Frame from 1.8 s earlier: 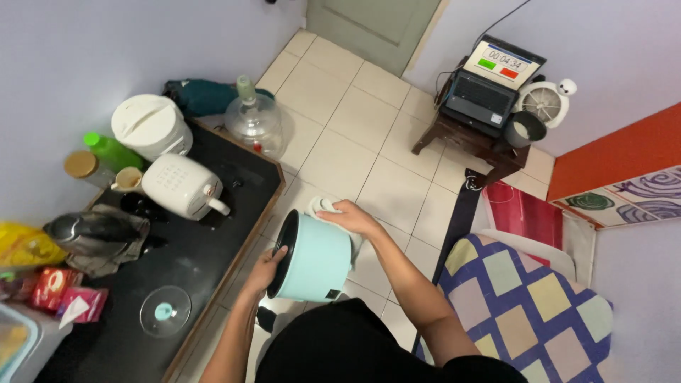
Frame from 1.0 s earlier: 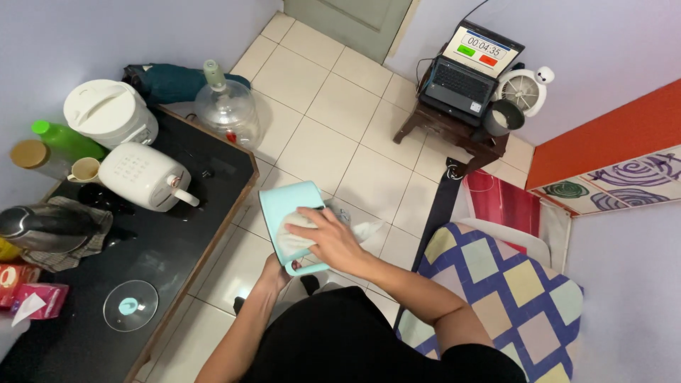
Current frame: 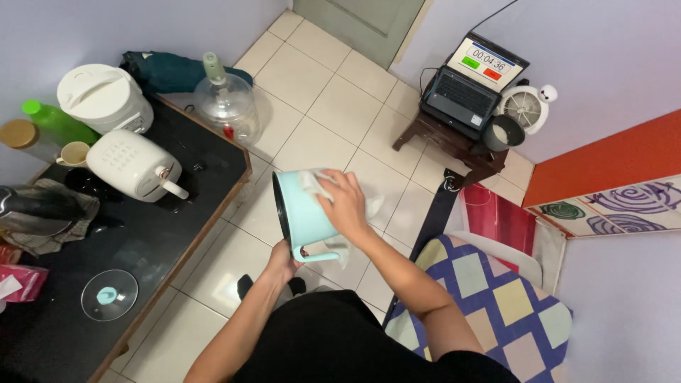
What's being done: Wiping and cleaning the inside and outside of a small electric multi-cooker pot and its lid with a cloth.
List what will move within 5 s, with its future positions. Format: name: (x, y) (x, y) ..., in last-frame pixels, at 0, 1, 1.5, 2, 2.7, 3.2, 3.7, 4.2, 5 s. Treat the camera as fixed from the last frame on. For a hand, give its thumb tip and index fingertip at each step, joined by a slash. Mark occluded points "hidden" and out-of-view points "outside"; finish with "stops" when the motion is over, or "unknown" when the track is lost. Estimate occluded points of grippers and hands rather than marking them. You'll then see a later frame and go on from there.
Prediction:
light blue electric cooker pot: (310, 210) (289, 180) (298, 179) (301, 184) (287, 226) (279, 208) (298, 205) (291, 204) (282, 196)
white cloth: (325, 191) (277, 186) (299, 188) (313, 182) (310, 221) (333, 177) (294, 194) (331, 157) (311, 191)
left hand: (295, 238)/(301, 238) (275, 212)/(293, 207) (276, 204)/(287, 198) (270, 200)/(280, 196) (283, 215)/(292, 207) (275, 195)/(290, 189) (288, 210)/(297, 207) (280, 194)/(294, 184) (284, 191)/(297, 183)
right hand: (321, 193)/(317, 176) (284, 185)/(288, 143) (302, 158)/(317, 140) (324, 137)/(321, 125) (292, 206)/(291, 164) (323, 162)/(320, 146) (292, 207)/(286, 166) (319, 178)/(314, 146) (317, 196)/(323, 157)

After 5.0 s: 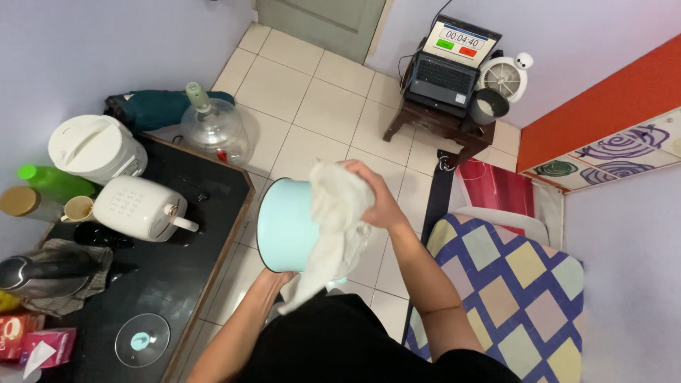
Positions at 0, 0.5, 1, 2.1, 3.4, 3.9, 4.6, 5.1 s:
light blue electric cooker pot: (301, 226) (280, 230) (249, 208) (265, 242) (178, 277) (181, 245) (186, 244) (194, 243)
white cloth: (334, 221) (336, 209) (324, 216) (312, 223) (226, 251) (211, 245) (214, 257) (227, 246)
left hand: (302, 221)/(313, 210) (279, 216)/(301, 205) (275, 212)/(292, 200) (272, 252)/(284, 254) (203, 276)/(210, 269) (188, 281)/(182, 271) (199, 280)/(197, 271) (186, 277)/(185, 264)
right hand: (340, 225)/(339, 187) (346, 189)/(333, 185) (351, 197)/(351, 186) (303, 210)/(288, 196) (237, 254)/(222, 246) (192, 213)/(171, 203) (204, 229)/(156, 213) (200, 209)/(159, 196)

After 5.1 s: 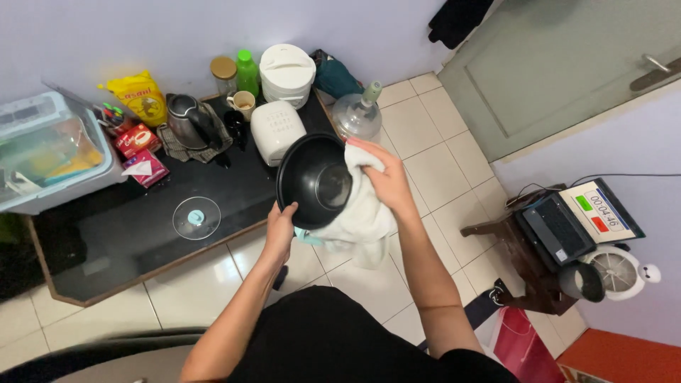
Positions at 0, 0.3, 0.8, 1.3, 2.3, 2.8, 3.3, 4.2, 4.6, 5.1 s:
light blue electric cooker pot: (318, 184) (317, 178) (333, 224) (323, 221) (310, 219) (315, 221) (309, 199) (331, 169) (324, 146) (327, 153)
white cloth: (361, 207) (340, 215) (395, 230) (375, 219) (363, 211) (366, 219) (360, 229) (373, 189) (323, 223) (349, 217)
left hand: (295, 203)/(298, 193) (289, 199)/(293, 188) (304, 198)/(316, 183) (304, 196)/(324, 172) (326, 197)/(315, 187) (319, 182)/(314, 183) (290, 172)/(280, 179) (303, 186)/(287, 160) (312, 186)/(277, 166) (301, 187)/(304, 173)
right hand: (366, 168)/(354, 138) (357, 208)/(330, 176) (371, 183)/(349, 175) (372, 199)/(353, 185) (352, 193)/(342, 176) (354, 195)/(356, 185) (357, 192)/(363, 180) (374, 160)/(375, 146) (341, 191)/(351, 182) (358, 185)/(357, 167)

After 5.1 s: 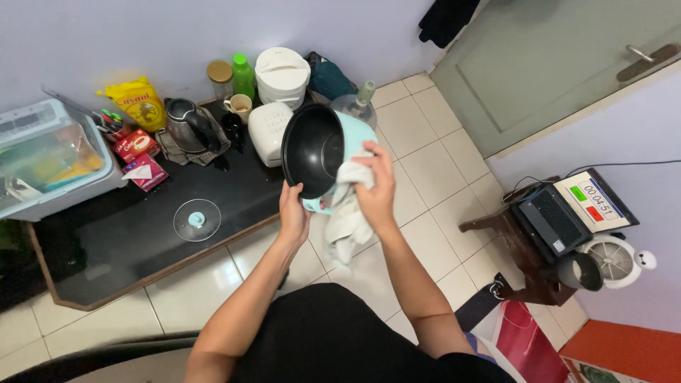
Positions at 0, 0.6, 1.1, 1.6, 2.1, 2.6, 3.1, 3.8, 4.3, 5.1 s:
light blue electric cooker pot: (326, 151) (332, 163) (315, 180) (317, 191) (302, 185) (305, 191) (299, 182) (304, 180) (284, 166) (279, 173)
white cloth: (348, 211) (350, 222) (374, 212) (342, 177) (379, 188) (378, 194) (365, 177) (368, 180) (347, 219) (343, 207)
left hand: (300, 184)/(303, 171) (302, 194)/(308, 191) (305, 203)/(309, 207) (313, 207)/(326, 211) (304, 200)/(322, 198) (305, 200)/(327, 196) (301, 202)/(317, 195) (305, 201)/(315, 198) (294, 197)/(297, 200) (286, 202)/(294, 201)
right hand: (356, 180)/(355, 162) (371, 181)/(375, 143) (399, 172)/(402, 150) (341, 208)/(338, 163) (389, 189)/(385, 166) (373, 201)/(377, 178) (372, 196)/(360, 171) (372, 192)/(365, 169) (354, 219)/(354, 195) (351, 222)/(339, 194)

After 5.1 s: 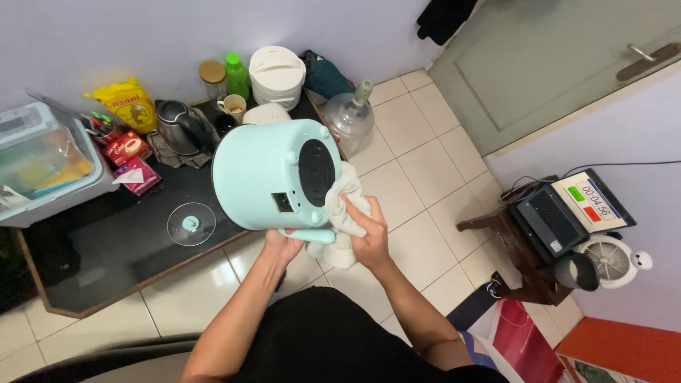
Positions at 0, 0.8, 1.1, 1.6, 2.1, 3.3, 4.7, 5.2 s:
light blue electric cooker pot: (277, 176) (299, 179) (304, 194) (302, 197) (300, 198) (336, 234) (397, 241) (397, 248)
white cloth: (344, 214) (346, 228) (363, 202) (363, 202) (371, 209) (400, 248) (427, 284) (434, 286)
left hand: (285, 205)/(292, 204) (283, 208)/(286, 203) (297, 210)/(304, 215) (294, 216)/(298, 221) (294, 209)/(315, 207) (307, 203)/(314, 206) (368, 238)/(373, 241) (365, 234)/(373, 238)
right hand: (352, 229)/(339, 201) (356, 223)/(349, 206) (373, 213)/(362, 182) (368, 215)/(359, 181) (373, 210)/(369, 182) (401, 224)/(394, 217) (434, 266)/(436, 259) (450, 254)/(446, 253)

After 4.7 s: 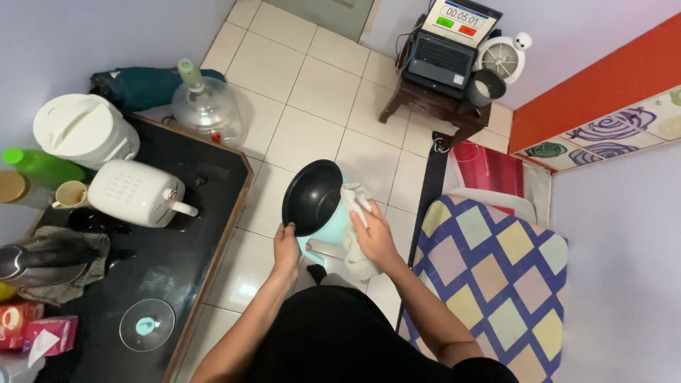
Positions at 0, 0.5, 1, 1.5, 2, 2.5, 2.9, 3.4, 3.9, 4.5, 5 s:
light blue electric cooker pot: (319, 204) (321, 211) (303, 230) (266, 184) (284, 167) (283, 165) (283, 177) (274, 178) (263, 181) (270, 182) (282, 176)
white cloth: (360, 229) (369, 221) (356, 222) (311, 236) (332, 225) (325, 225) (329, 233) (327, 245) (324, 230) (313, 219) (340, 205)
left hand: (292, 224)/(300, 221) (286, 224)/(296, 221) (288, 216)/(299, 219) (290, 209)/(294, 213) (279, 209)/(287, 208) (273, 206)/(278, 201) (274, 215)/(278, 212) (278, 216)/(279, 213) (276, 216)/(281, 210) (281, 215)/(288, 207) (267, 212)/(271, 210)
right hand: (353, 211)/(353, 200) (361, 187)/(360, 186) (343, 178)/(334, 179) (322, 187)/(308, 188) (323, 226)/(314, 213) (322, 233)/(303, 220) (314, 243)/(300, 228) (324, 234)/(307, 214) (329, 229)/(310, 204) (319, 232)/(302, 210) (355, 203)/(352, 176)

